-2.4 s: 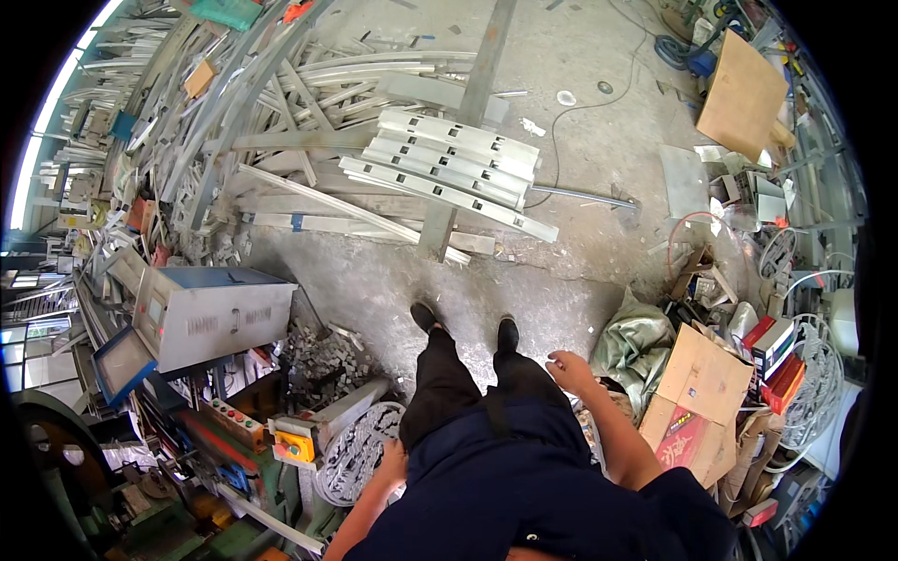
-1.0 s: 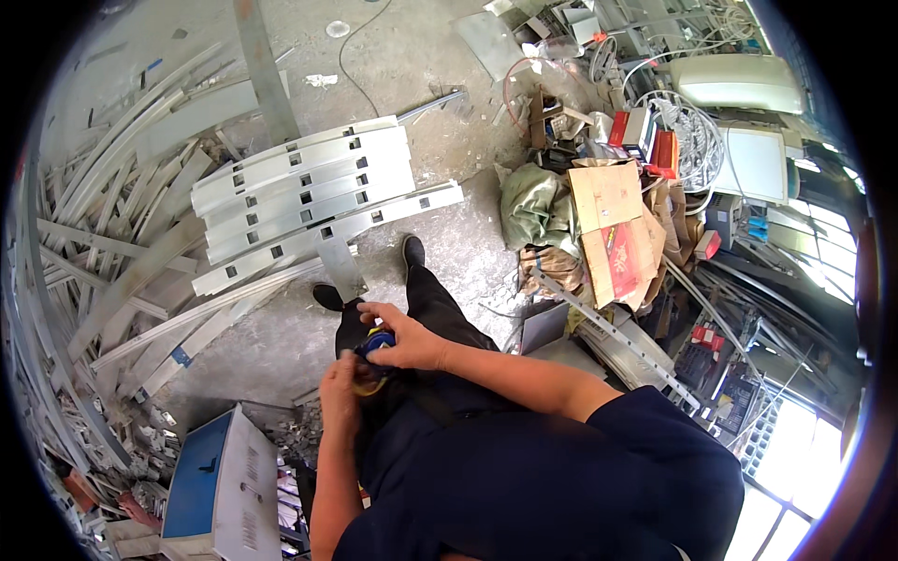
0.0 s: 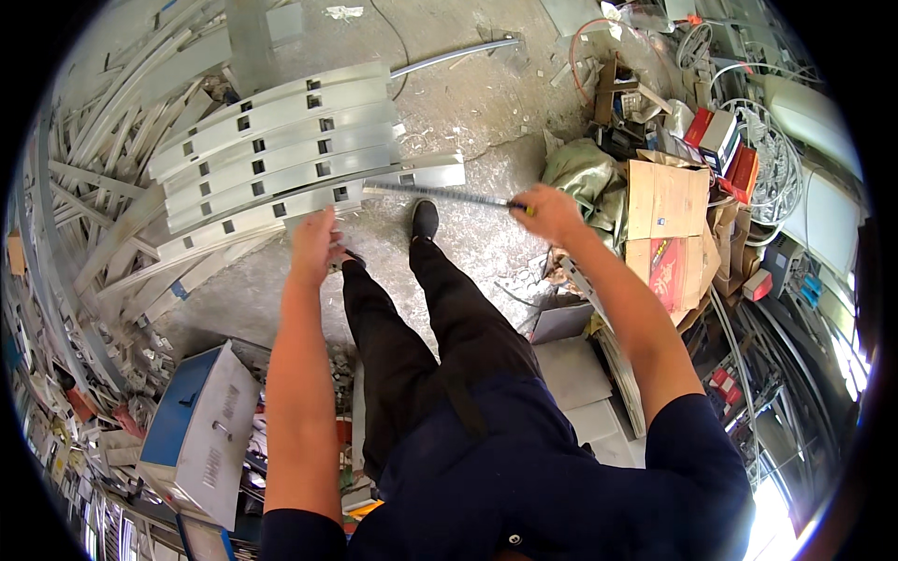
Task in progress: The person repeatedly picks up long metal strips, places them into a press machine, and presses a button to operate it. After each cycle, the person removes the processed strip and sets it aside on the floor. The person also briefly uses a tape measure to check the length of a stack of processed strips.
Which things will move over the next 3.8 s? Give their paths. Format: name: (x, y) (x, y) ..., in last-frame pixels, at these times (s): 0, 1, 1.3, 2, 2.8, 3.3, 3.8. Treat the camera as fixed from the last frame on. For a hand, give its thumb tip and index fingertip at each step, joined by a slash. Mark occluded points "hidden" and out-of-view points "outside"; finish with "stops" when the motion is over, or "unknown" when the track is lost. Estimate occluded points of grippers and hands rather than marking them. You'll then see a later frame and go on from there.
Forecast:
tape measure: (522, 208) (546, 166) (547, 170) (431, 191) (260, 209) (262, 208) (254, 210)
left hand: (330, 209)/(334, 219) (277, 196)/(282, 209) (280, 196)/(285, 208) (284, 210)/(291, 219) (280, 211)/(282, 216) (279, 211)/(283, 216) (270, 220)/(279, 226)
right hand: (516, 216)/(516, 208) (542, 175)/(542, 165) (542, 176)/(543, 165) (431, 200)/(439, 191) (246, 214)/(258, 203) stops

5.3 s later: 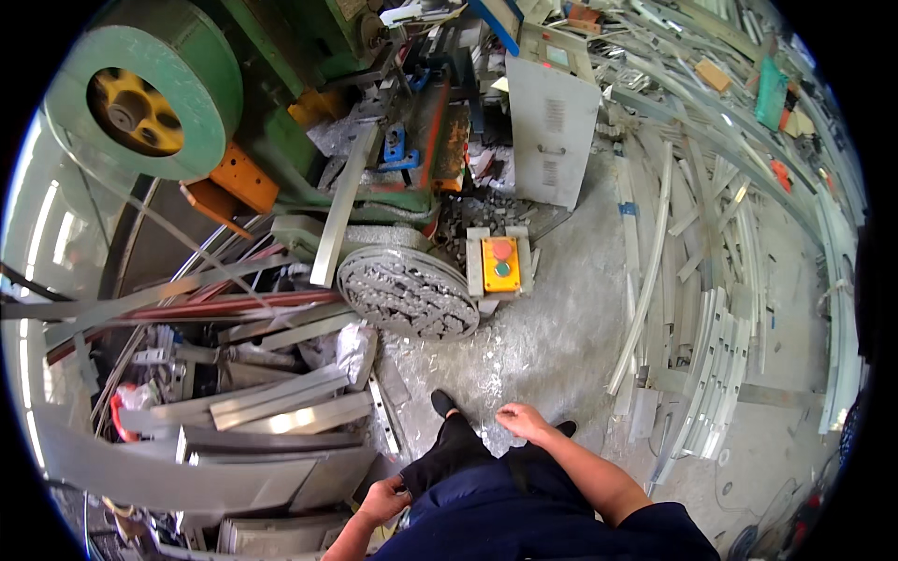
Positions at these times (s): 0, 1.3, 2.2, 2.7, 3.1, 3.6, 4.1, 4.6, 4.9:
long silver metal strip: (344, 203) (335, 188) (289, 137) stops
left hand: (413, 494)/(413, 485) (309, 260)/(319, 270) (353, 309)/(361, 325) (370, 414)/(366, 424) (372, 353)/(374, 361) (383, 379)/(381, 385) (359, 394)/(360, 400) (358, 390)/(359, 396) (352, 366)/(353, 377)
right hand: (497, 417)/(500, 416) (503, 286)/(507, 272) (515, 288)/(514, 274) (521, 288)/(519, 276) (516, 287)/(515, 274) (517, 293)/(523, 274) stops

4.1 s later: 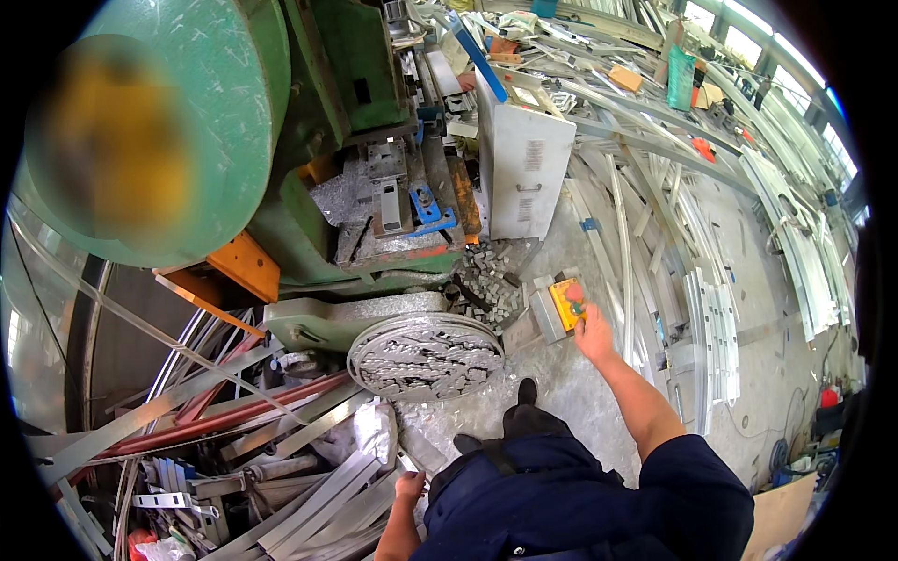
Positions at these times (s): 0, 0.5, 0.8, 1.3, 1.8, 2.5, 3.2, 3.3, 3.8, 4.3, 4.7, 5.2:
long silver metal strip: (390, 205) (390, 205) (390, 205) (390, 205) (426, 208) (423, 204) (424, 182) (420, 186) (403, 372) (623, 390) (731, 331) (720, 308)
left hand: (424, 472)/(424, 477) (421, 468)/(422, 474) (408, 447)/(410, 457) (370, 289)/(367, 304) (414, 284)/(392, 287) (406, 304)/(387, 309) (414, 348)/(395, 346) (415, 348)/(395, 346) (438, 483)/(415, 475) (524, 502)/(493, 487) (504, 524)/(489, 523) (578, 478)/(571, 482)
right hand: (581, 322)/(585, 308) (582, 322)/(585, 309) (580, 325)/(587, 310) (564, 462)/(571, 453) (563, 437)/(565, 433) (535, 410)/(535, 408) (377, 267)/(380, 272) (376, 270)/(379, 274) (391, 424)/(393, 427) (507, 452)/(537, 414) (691, 384)/(704, 374) (696, 366)/(708, 358)

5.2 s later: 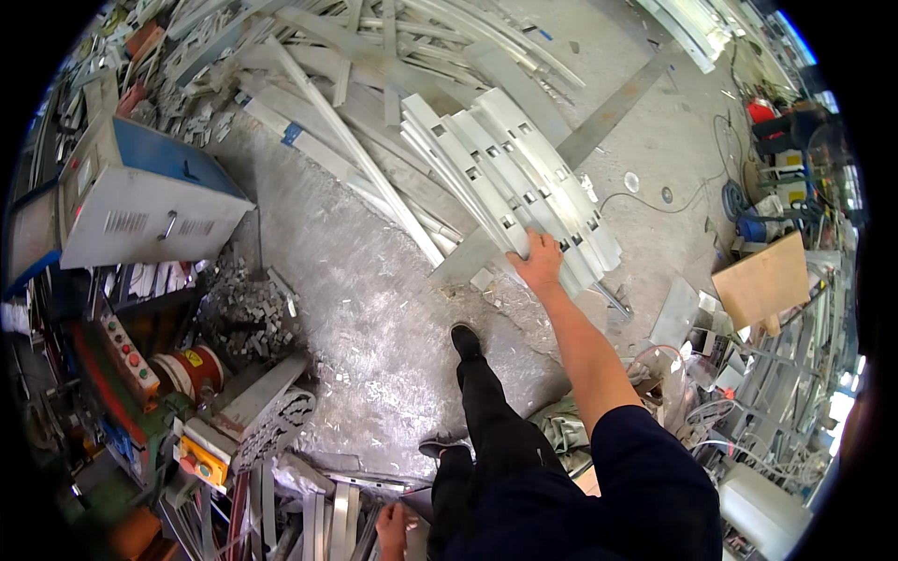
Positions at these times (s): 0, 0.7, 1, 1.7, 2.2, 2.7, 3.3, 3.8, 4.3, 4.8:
long silver metal strip: hidden outside outside outside outside (212, 551) (183, 514) (169, 510) (149, 488) (145, 479)
left hand: (398, 508)/(401, 506) outside outside outside outside outside outside outside (203, 537)/(203, 535) (189, 526)/(189, 523)
right hand: (511, 258)/(529, 230) (478, 364)/(478, 342) (404, 480)/(403, 461) (348, 530)/(345, 515) outside (214, 558)/(219, 544) (184, 519)/(191, 507) (183, 517)/(183, 498) (168, 497)/(168, 490) (162, 490)/(159, 467)

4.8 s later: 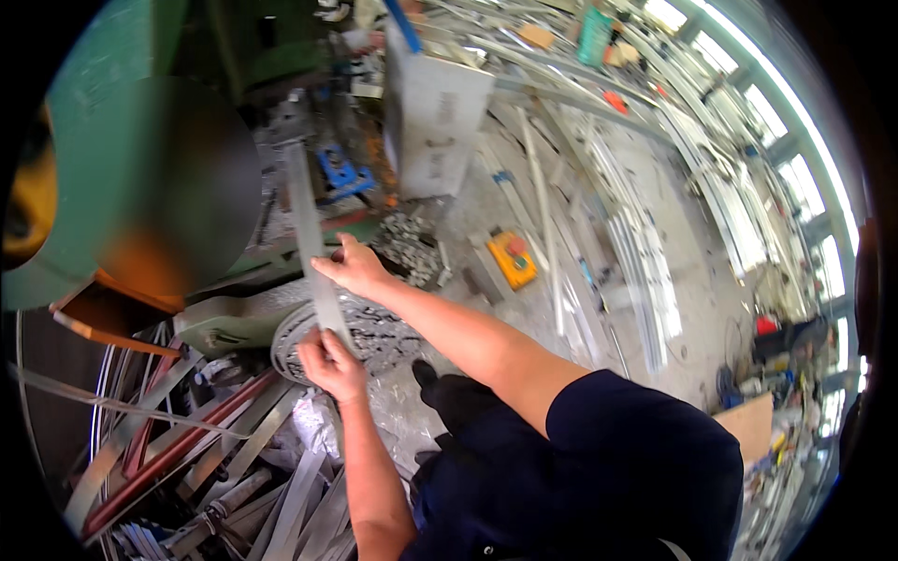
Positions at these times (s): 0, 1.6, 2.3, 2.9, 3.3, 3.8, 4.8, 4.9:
long silver metal strip: (310, 236) hidden (301, 166) (301, 166) (301, 166) (301, 166) (309, 184) (308, 184)
left hand: (324, 333)/(323, 331) (359, 436)/(351, 427) (388, 479)/(388, 480) (390, 523)/(387, 526) (358, 437)/(359, 439) (387, 467)/(381, 470) (316, 226)/(281, 240) (319, 234)/(286, 247)
right hand: (322, 267)/(340, 249) (491, 277)/(505, 253) (499, 271)/(512, 251) (512, 292)/(530, 271) (521, 444)/(514, 439) (487, 362)/(487, 363) (503, 386)/(502, 385) (506, 389)/(507, 389)

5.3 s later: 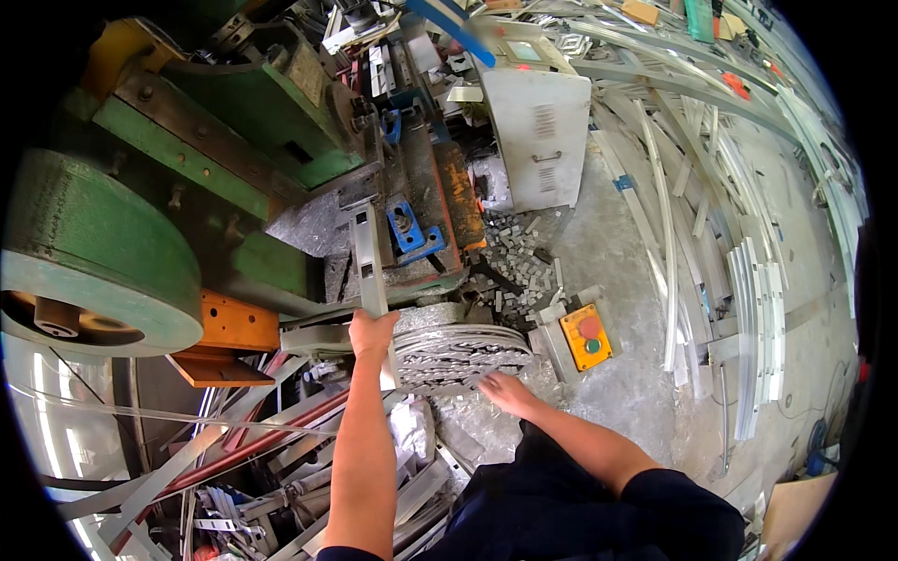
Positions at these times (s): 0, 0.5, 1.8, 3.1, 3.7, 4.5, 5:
long silver metal strip: (370, 278) (372, 273) (384, 390) (385, 490) (775, 353) (763, 305) hidden
left hand: (396, 314)/(375, 317) (406, 348)/(385, 349) (429, 446)/(408, 444) (460, 543)/(425, 538) (496, 532)/(483, 529) (592, 511)/(584, 521) (432, 555)/(416, 556)
right hand: (481, 385)/(488, 385) (359, 286)/(374, 286) (377, 380)/(386, 379) (398, 530)/(411, 496) (740, 403)/(755, 391) (749, 364)/(763, 351) (677, 424)/(680, 413)

